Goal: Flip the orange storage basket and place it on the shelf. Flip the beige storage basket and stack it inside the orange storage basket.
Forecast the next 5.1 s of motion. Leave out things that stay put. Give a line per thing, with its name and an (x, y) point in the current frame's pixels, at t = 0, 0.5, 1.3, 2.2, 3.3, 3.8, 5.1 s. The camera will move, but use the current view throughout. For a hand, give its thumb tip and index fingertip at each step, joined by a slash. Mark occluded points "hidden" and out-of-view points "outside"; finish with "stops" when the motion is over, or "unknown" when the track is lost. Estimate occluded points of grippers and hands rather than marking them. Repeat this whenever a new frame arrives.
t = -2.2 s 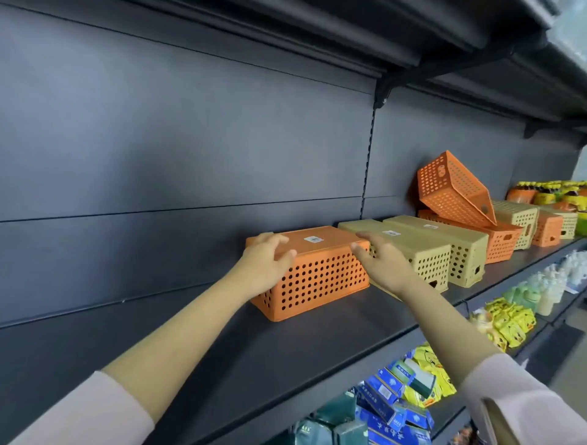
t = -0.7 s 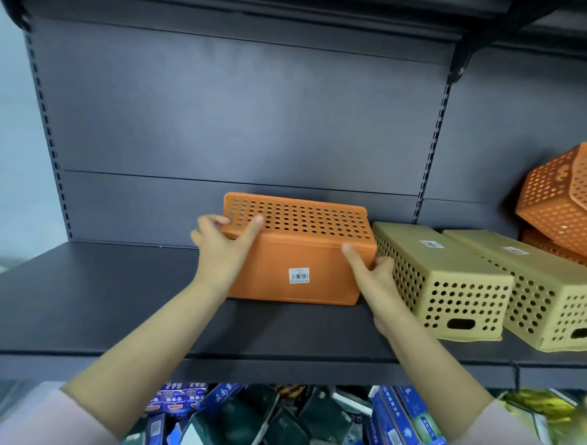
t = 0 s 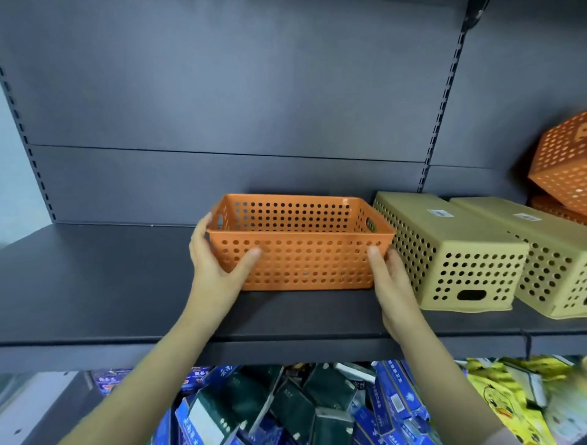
beige perforated storage basket: (448, 250) (448, 250) (444, 249) (453, 254) (342, 102) (300, 184) (315, 207)
left hand: (260, 250)/(212, 209) (261, 264)/(223, 215) (472, 271)/(462, 230) (478, 253)/(465, 249) (332, 114)/(226, 17) (244, 185)/(226, 135) (263, 231)/(249, 215)
right hand: (366, 245)/(364, 240) (378, 253)/(383, 245) (509, 252)/(495, 242) (562, 232)/(494, 243) (368, 134)/(393, 53) (309, 204)/(300, 147) (307, 226)/(336, 222)

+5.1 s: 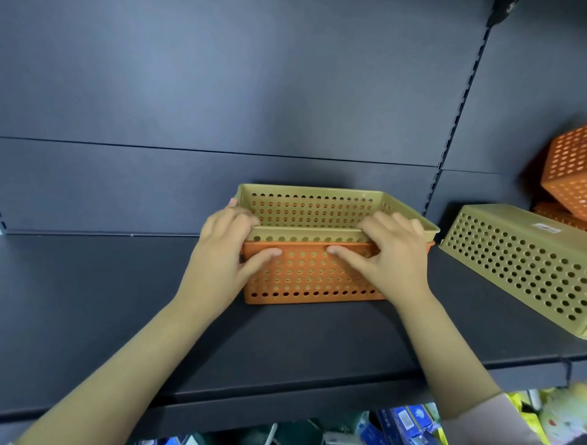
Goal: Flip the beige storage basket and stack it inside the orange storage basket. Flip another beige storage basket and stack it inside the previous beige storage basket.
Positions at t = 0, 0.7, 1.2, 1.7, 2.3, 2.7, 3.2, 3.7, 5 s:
beige perforated storage basket: (326, 216) (348, 212) stops
beige perforated storage basket: (523, 261) (523, 261) (528, 267) (496, 265) (491, 265) (493, 233) (517, 238) (528, 236) (375, 163)
left hand: (280, 251)/(260, 229) (356, 246)/(355, 213) (566, 262)/(549, 246) (509, 229)/(485, 220) (488, 212)/(468, 223) (482, 225)/(465, 195) (519, 201)/(489, 214) (514, 211)/(500, 200) (317, 182)/(282, 114)
right hand: (331, 243)/(361, 237) (443, 230)/(433, 215) outside outside outside outside outside outside (436, 197)/(502, 143)

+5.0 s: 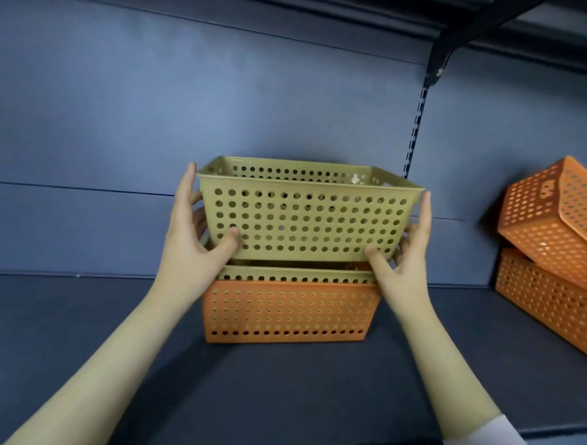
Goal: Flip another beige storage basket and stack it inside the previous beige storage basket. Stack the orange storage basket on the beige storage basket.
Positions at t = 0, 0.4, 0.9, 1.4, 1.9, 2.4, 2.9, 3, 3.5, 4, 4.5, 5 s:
orange perforated storage basket: (289, 312) (289, 312) (289, 312) (305, 313) (349, 312) (418, 306) stops
beige perforated storage basket: (295, 273) (295, 273) (295, 273) (309, 277) (348, 276) (398, 274) stops
beige perforated storage basket: (307, 211) (298, 229) (292, 245) (307, 245) (362, 250) (441, 257) stops
orange perforated storage basket: (548, 216) (548, 216) (548, 216) (548, 216) (548, 216) (548, 216) (560, 236) (564, 237) (569, 230) (539, 230) (457, 222) (436, 218)
left hand: (238, 231)/(193, 168) (234, 253)/(199, 201) (206, 240)/(210, 227) (223, 243)/(228, 228) (296, 252)/(287, 233) (465, 257)/(443, 238) (473, 257)/(449, 265) (474, 257)/(449, 266) (481, 261)/(452, 269) (487, 253)/(462, 235) (472, 226)/(436, 159) (413, 216)/(397, 168)
right hand: (366, 247)/(421, 195) (360, 261)/(406, 217) (369, 265)/(381, 244) (392, 260)/(391, 246) (441, 261)/(435, 258) (559, 243)/(545, 229) (536, 258)/(529, 246) (535, 257)/(526, 247) (571, 235)/(566, 235) outside (471, 198)/(457, 188) (500, 240)/(553, 193)

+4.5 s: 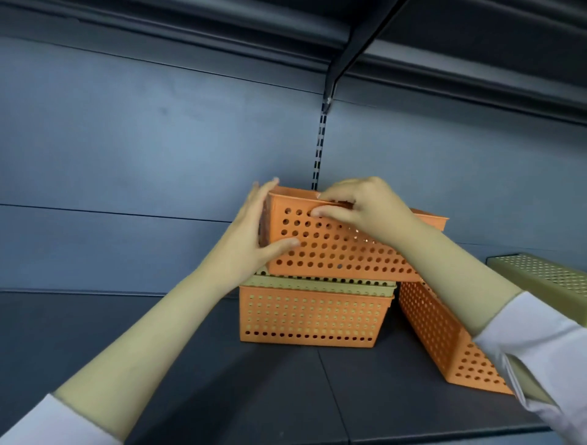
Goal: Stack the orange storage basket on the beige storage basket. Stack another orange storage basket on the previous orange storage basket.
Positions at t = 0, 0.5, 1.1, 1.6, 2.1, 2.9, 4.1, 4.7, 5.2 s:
orange perforated storage basket: (349, 237) (319, 233) (310, 243) (308, 246) (311, 250) (319, 257) stops
orange perforated storage basket: (449, 339) (449, 339) (449, 339) (449, 339) (449, 339) (521, 329) (524, 240) (333, 206) (323, 229)
left hand: (303, 236)/(279, 175) (273, 229)/(261, 184) (262, 247)/(255, 213) (277, 272)/(258, 240) (283, 275)/(263, 235) (476, 335)/(446, 281) (441, 243)/(411, 217) (284, 220)/(258, 198) (265, 234)/(251, 220)
right hand: (313, 211)/(315, 203) (363, 252)/(413, 208) (364, 268)/(416, 249) (365, 276)/(402, 255) (366, 279)/(399, 255) (555, 355)/(564, 337) (551, 271)/(556, 252) (380, 231)/(386, 212) (375, 252)/(376, 240)

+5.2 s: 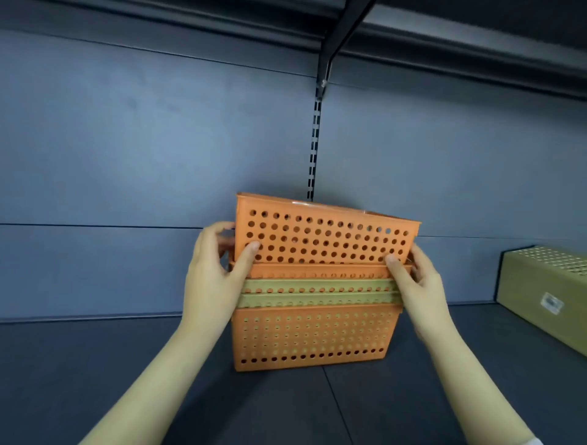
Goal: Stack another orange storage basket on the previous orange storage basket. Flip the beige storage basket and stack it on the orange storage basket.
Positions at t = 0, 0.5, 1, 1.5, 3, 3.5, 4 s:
orange perforated storage basket: (313, 337) (313, 337) (311, 336) (339, 335) (476, 328) stops
beige perforated storage basket: (317, 299) (317, 299) (316, 299) (342, 298) (453, 294) stops
beige perforated storage basket: (317, 285) (317, 285) (317, 286) (342, 285) (452, 281) stops
orange perforated storage basket: (319, 272) (319, 272) (318, 271) (344, 271) (450, 269) stops
orange perforated storage basket: (325, 234) (319, 245) (316, 245) (340, 245) (484, 254) stops
beige perforated storage basket: (547, 294) (547, 294) (547, 294) (547, 294) (547, 294) (510, 312) (506, 319)
left hand: (256, 244)/(238, 228) (258, 265)/(231, 229) (260, 264)/(243, 237) (293, 263)/(274, 237) outside/(574, 248) outside outside/(552, 274)
right hand: (387, 256)/(386, 242) (384, 269)/(411, 243) (386, 272)/(391, 249) (414, 269)/(411, 253) outside outside outside

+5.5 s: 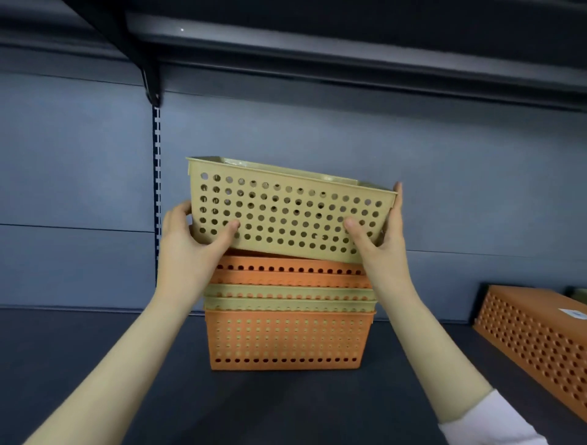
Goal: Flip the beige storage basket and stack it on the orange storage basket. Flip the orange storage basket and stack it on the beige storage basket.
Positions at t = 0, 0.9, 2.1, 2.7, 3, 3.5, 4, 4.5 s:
orange perforated storage basket: (288, 340) (288, 340) (295, 348) (295, 349) (302, 336) (245, 321) stops
beige perforated storage basket: (289, 305) (289, 305) (303, 312) (303, 312) (308, 301) (252, 285) stops
beige perforated storage basket: (289, 292) (289, 292) (304, 298) (305, 298) (311, 287) (253, 272) stops
orange perforated storage basket: (289, 279) (289, 279) (305, 283) (305, 283) (309, 273) (256, 258) stops
orange perforated storage basket: (289, 265) (289, 265) (304, 267) (305, 267) (308, 259) (258, 244) stops
beige perforated storage basket: (292, 209) (310, 225) (307, 240) (305, 239) (301, 234) (258, 227) stops
orange perforated storage basket: (539, 339) (539, 339) (539, 339) (539, 339) (539, 339) (561, 359) (473, 364) (438, 345)
left hand: (236, 221)/(204, 203) (244, 240)/(219, 235) (237, 249)/(225, 227) (235, 251)/(222, 231) (255, 256)/(227, 227) (481, 304)/(471, 278) (539, 301)/(519, 287) (493, 298)/(450, 282)
right hand: (347, 218)/(400, 181) (352, 242)/(387, 211) (360, 248)/(363, 231) (359, 250)/(361, 238) (364, 248)/(366, 233) (575, 308)/(571, 297) outside outside

